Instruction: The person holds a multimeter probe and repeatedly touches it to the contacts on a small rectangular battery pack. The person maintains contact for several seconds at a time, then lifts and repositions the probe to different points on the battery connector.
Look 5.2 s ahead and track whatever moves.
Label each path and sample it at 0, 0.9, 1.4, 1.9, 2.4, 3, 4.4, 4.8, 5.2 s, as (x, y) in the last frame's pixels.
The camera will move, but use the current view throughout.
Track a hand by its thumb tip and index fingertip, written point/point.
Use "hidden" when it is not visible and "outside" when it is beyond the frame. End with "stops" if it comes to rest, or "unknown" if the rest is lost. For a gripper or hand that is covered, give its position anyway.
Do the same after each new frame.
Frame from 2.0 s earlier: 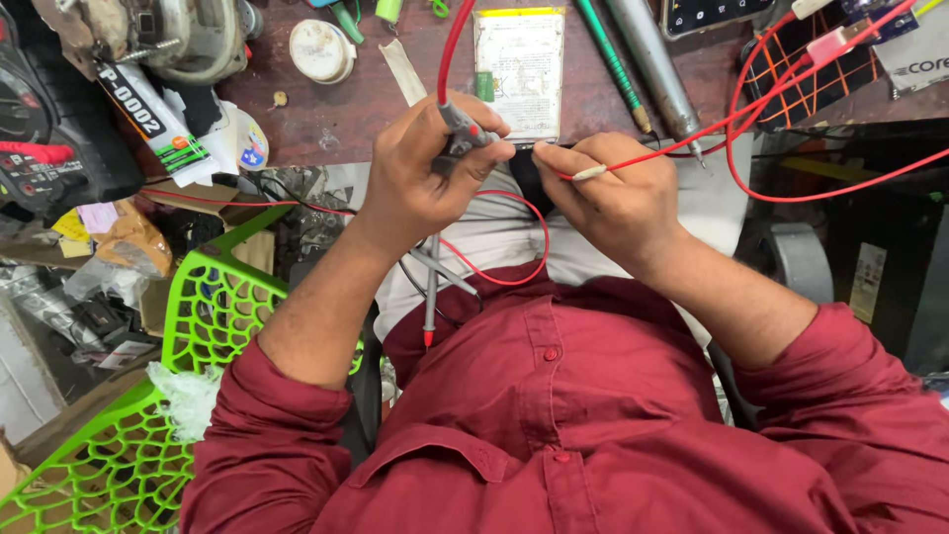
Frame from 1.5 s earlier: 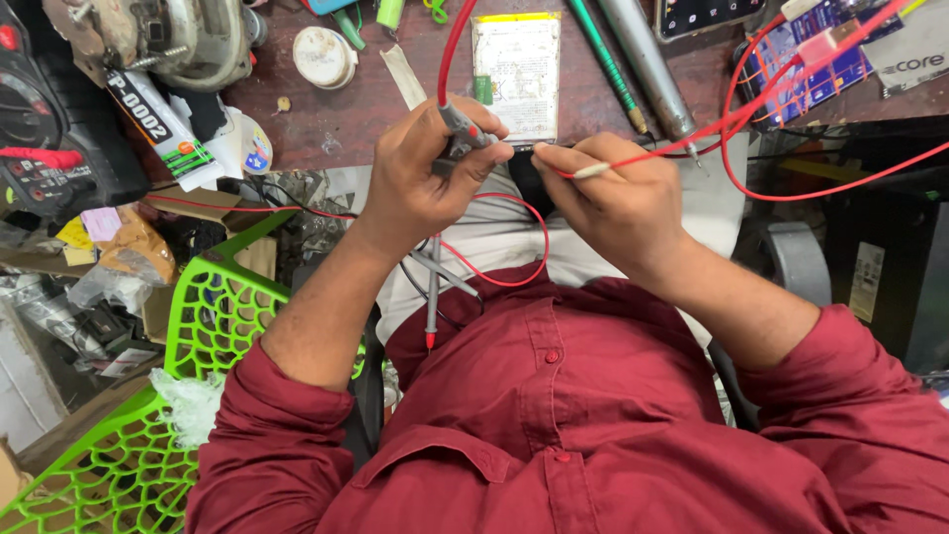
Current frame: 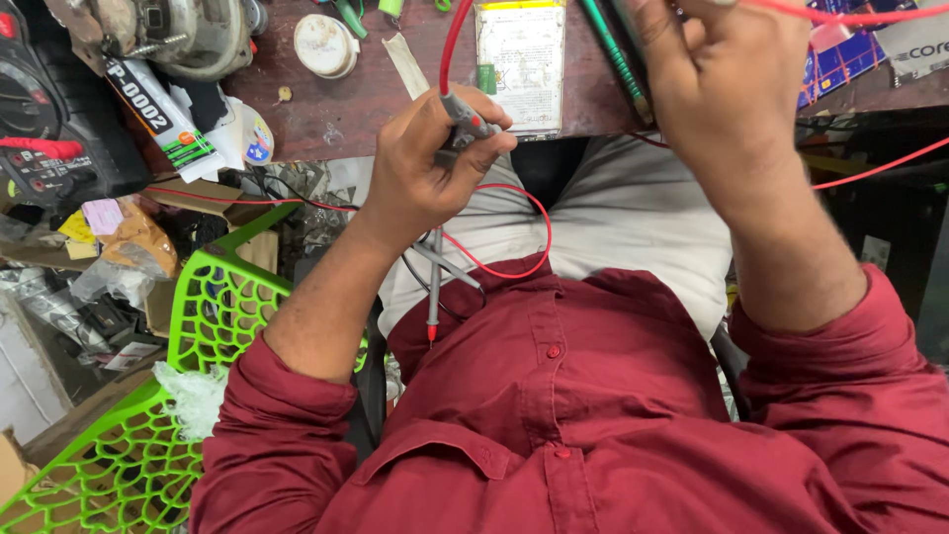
grey test probe with thick red lead: (467, 119) (475, 114) (472, 109) (464, 110) (467, 108) (469, 117) (460, 104) (464, 91) (473, 94)
white-taped test probe with thin red lead: hidden (606, 173) (589, 164) (584, 155) (587, 159) (584, 165) (580, 142) stops
left hand: (512, 140)/(486, 113) (512, 140)/(481, 115) (510, 138)/(475, 114) (510, 133)/(484, 105) (512, 131)/(485, 105) (510, 141)/(480, 116) (513, 115)/(490, 84) (518, 105)/(493, 76) (519, 109)/(494, 80)

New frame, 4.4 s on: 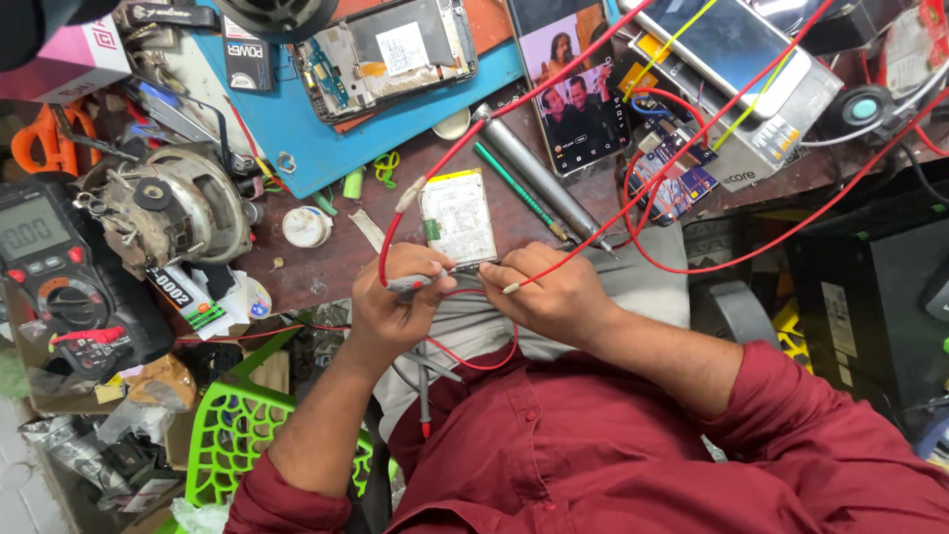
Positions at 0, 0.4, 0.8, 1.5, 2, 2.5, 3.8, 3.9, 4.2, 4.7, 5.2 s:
right hand: (485, 281)/(487, 272) (487, 275)/(487, 267) (485, 281)/(484, 275) (489, 283)/(488, 278) (490, 285)/(491, 280) (492, 289)/(498, 289) (493, 287)/(495, 285) stops

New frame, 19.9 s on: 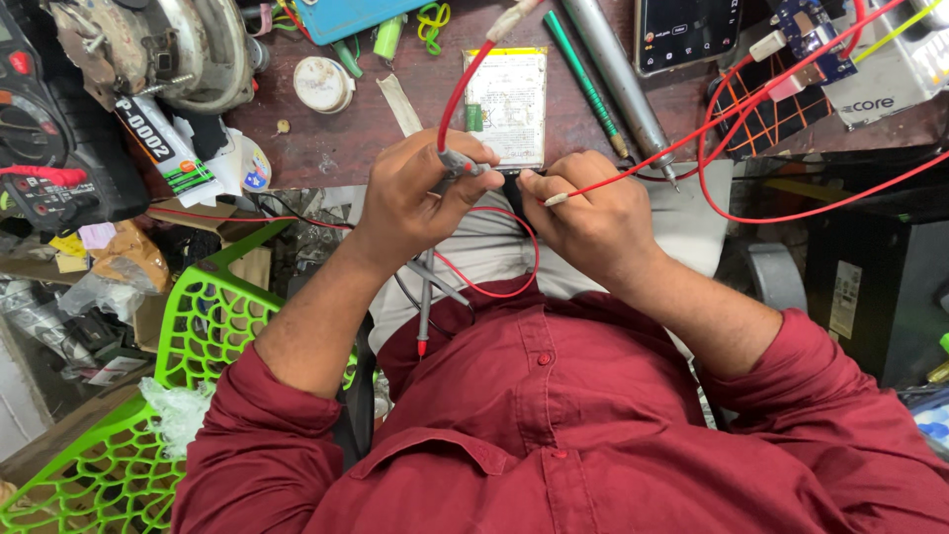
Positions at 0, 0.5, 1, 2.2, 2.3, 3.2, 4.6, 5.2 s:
grey test probe with thick red lead: (461, 163) (464, 163) (461, 164) (460, 162) (461, 162) (463, 161) (455, 183) (474, 165)
right hand: (523, 184)/(536, 190) (521, 185)/(532, 187) (518, 182)/(533, 186) (519, 180)/(534, 184) (519, 180)/(535, 184) (520, 179)/(535, 184) (516, 203)/(530, 211) (521, 195)/(530, 190)

